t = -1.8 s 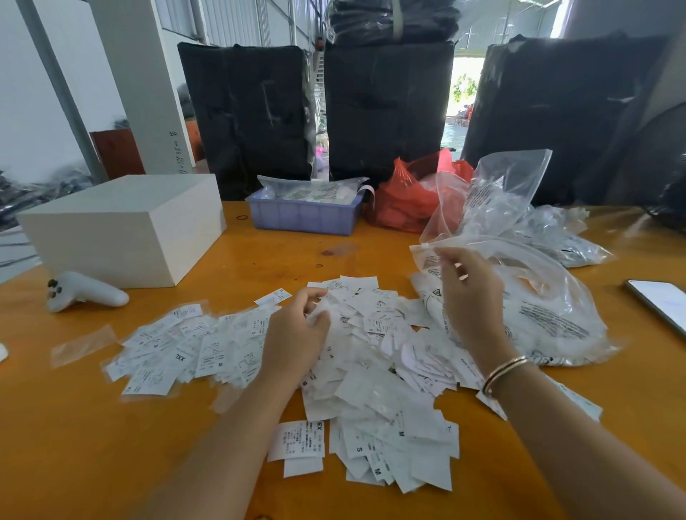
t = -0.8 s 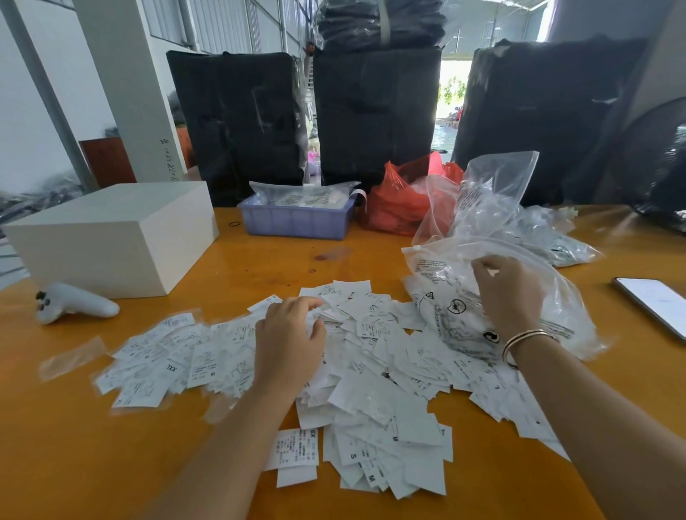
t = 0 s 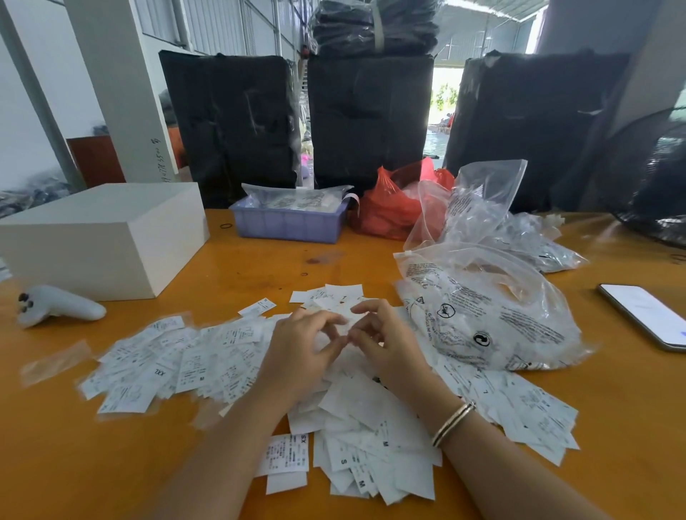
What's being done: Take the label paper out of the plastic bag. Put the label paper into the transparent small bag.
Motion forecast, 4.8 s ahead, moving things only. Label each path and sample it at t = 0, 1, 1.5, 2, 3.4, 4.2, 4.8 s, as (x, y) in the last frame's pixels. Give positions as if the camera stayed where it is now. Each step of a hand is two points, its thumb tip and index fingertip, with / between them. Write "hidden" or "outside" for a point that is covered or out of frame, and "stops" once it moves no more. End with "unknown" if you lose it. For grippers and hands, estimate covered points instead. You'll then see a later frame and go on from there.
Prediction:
small transparent bag: (343, 330) (325, 317) (336, 317) (328, 317) (337, 321) (333, 327) (347, 321)
white printed label: hidden (362, 326) (375, 315) (378, 320) (362, 326) (355, 344) (354, 329)
left hand: (349, 336)/(349, 317) (328, 312)/(333, 321) (335, 314)/(341, 316) (329, 316)/(328, 324) (333, 312)/(345, 310) (336, 317)/(345, 311) (345, 329)/(348, 308)
right hand: (350, 329)/(351, 312) (369, 311)/(364, 317) (378, 320)/(387, 322) (383, 323)/(366, 309) (369, 318)/(366, 318) (350, 334)/(343, 318) (361, 329)/(358, 308)

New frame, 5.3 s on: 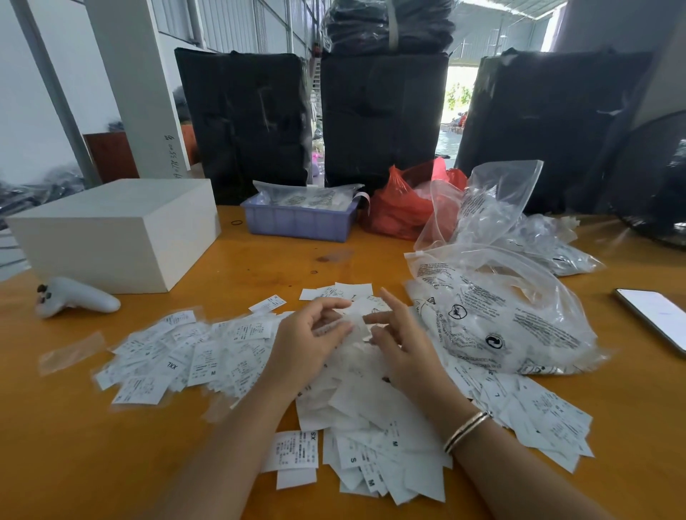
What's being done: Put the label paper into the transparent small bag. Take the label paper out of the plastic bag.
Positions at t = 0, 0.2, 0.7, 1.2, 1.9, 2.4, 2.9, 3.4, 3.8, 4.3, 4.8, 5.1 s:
small transparent bag: hidden hidden hidden hidden (368, 323) (334, 322) (314, 308) (328, 310) (326, 312) (326, 305) (330, 302) (333, 301)
white XXL label: hidden hidden hidden hidden hidden hidden hidden hidden (389, 315) (375, 303) (380, 301) (379, 307)
left hand: (352, 321)/(353, 300) (351, 322)/(351, 303) (297, 308)/(285, 292) (318, 319)/(322, 306) (352, 313)/(361, 304) (327, 303)/(327, 301) (319, 303)/(316, 285) (321, 299)/(323, 301) (321, 299)/(321, 297) (332, 308)/(335, 288) (341, 311)/(346, 291) (345, 308)/(346, 289)
right hand: (372, 326)/(371, 287) (358, 350)/(341, 306) (480, 277)/(467, 267) (467, 288)/(471, 308) (383, 298)/(383, 320) (381, 296)/(394, 323) (401, 311)/(402, 297) (375, 327)/(378, 317) (376, 309)/(374, 320) (379, 307)/(389, 303) (382, 311)/(392, 308) (375, 314)/(381, 313)

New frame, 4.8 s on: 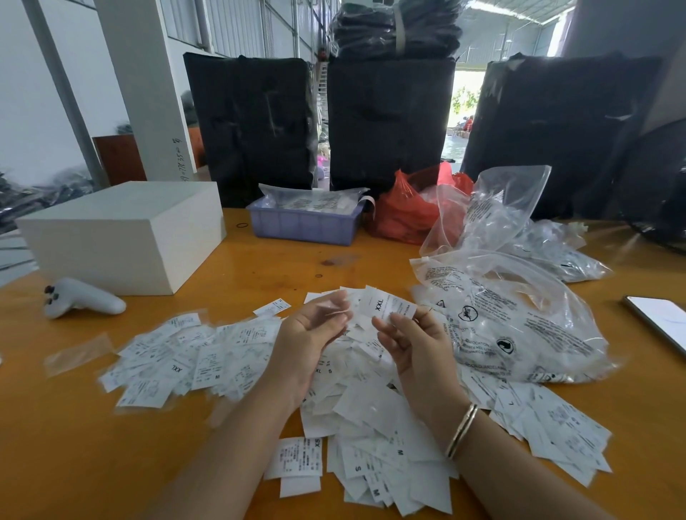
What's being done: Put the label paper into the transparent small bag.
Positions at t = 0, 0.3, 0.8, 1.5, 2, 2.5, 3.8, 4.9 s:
small transparent bag: (336, 307) (338, 305) (339, 306) (335, 310) (331, 311) (336, 310) (340, 317) (260, 338)
white XXL label: (386, 307) (384, 312) (384, 311) (367, 316) (370, 317) (384, 308) (340, 317) (260, 338)
left hand: (347, 316)/(352, 296) (350, 313)/(352, 294) (340, 307)/(343, 295) (329, 298)/(339, 296) (333, 301)/(339, 295) (332, 297)/(344, 299) (355, 315)/(355, 299) (372, 357)/(383, 345)
right hand: (388, 316)/(398, 314) (381, 319)/(387, 318) (384, 320)/(396, 322) (374, 325)/(378, 325) (379, 321)/(381, 320) (390, 313)/(394, 315) (355, 324)/(357, 295) (395, 342)/(389, 335)

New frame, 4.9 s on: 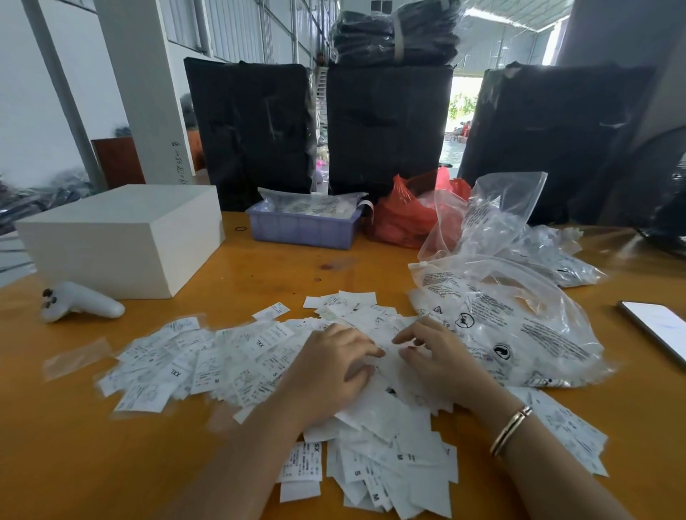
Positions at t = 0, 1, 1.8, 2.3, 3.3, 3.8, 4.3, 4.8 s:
small transparent bag: hidden (354, 323) (324, 308) (312, 301) (307, 313) (318, 318) (352, 340) (352, 337)
white printed label: hidden hidden (373, 345) (355, 340) (339, 353) (361, 330) (360, 324) (356, 326)
left hand: (372, 362)/(383, 350) (346, 317)/(346, 320) (335, 309)/(331, 306) (329, 307)/(335, 301) (322, 308)/(339, 320) (339, 317)/(343, 322) (367, 339)/(372, 335) (368, 338)/(344, 316)
right hand: (394, 346)/(388, 340) (375, 337)/(368, 326) (391, 330)/(380, 334) (374, 340)/(377, 339) (368, 360)/(356, 368) (389, 348)/(374, 352) (377, 346)/(365, 343) (380, 335)/(374, 331)

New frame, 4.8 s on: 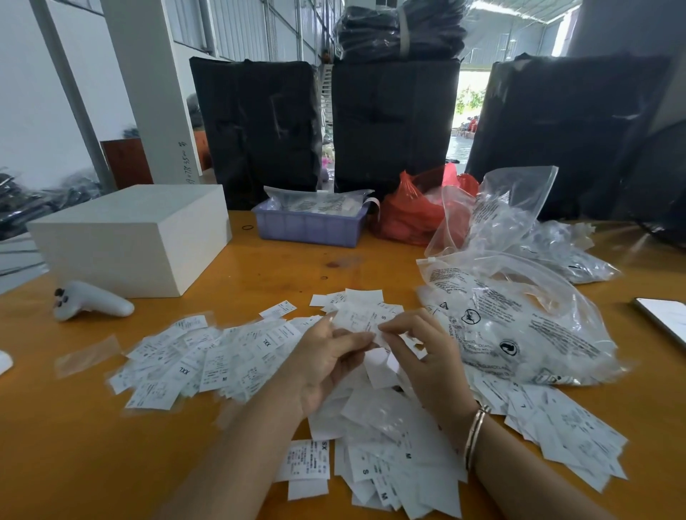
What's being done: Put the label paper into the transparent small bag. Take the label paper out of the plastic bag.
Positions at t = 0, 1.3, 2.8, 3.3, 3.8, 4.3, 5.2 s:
small transparent bag: hidden hidden (342, 320) (341, 320) (346, 320) (346, 316) (356, 317)
white XS label: hidden hidden hidden hidden (391, 309) (367, 316) (397, 310)
left hand: (375, 336)/(350, 314) (340, 347)/(352, 323) (336, 315)/(343, 313) (332, 313)/(336, 304) (340, 310)/(340, 310) (339, 312)/(328, 286) (347, 307)/(350, 316)
right hand: (386, 333)/(380, 329) (493, 279)/(487, 290) (426, 316)/(405, 308) (388, 312)/(392, 338) (390, 310)/(395, 321) (364, 326)/(350, 331) (388, 318)/(401, 303)

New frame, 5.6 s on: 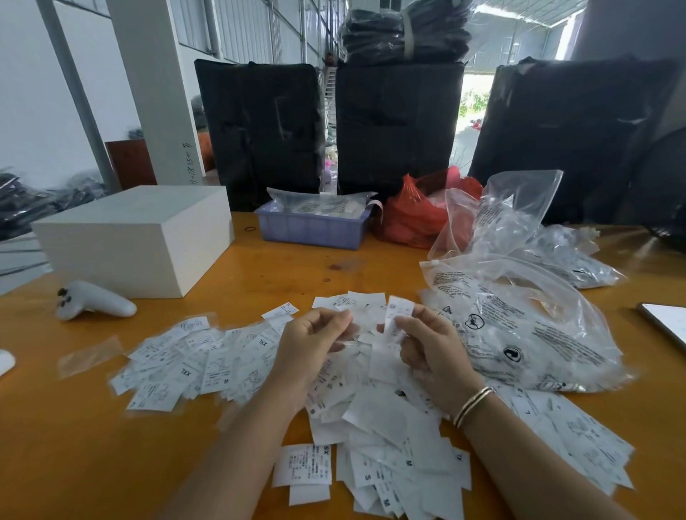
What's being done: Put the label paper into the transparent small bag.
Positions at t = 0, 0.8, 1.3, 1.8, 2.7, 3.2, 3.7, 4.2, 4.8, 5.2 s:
small transparent bag: (359, 321) (350, 330) (351, 330) (352, 330) (350, 328) (349, 330) (359, 331) (358, 331) (299, 325) hidden
white XS label: (398, 318) (373, 340) (373, 340) (379, 324) (382, 326) (366, 342) (363, 333) (358, 331) (299, 325) hidden
left hand: (347, 311)/(351, 318) (361, 330)/(360, 322) (361, 328)/(364, 325) (350, 314)/(356, 317) (354, 328)/(348, 315) (355, 324)/(351, 316) (352, 320)/(349, 311) (361, 327)/(358, 324) (310, 317)/(295, 299) (373, 323)/(365, 308)
right hand: (393, 316)/(396, 318) (377, 332)/(365, 312) (371, 336)/(369, 306) (383, 324)/(382, 305) (387, 324)/(380, 307) (377, 336)/(364, 317) (380, 330)/(379, 305) (372, 330)/(380, 329) (401, 336)/(392, 294) (386, 325)/(389, 296)

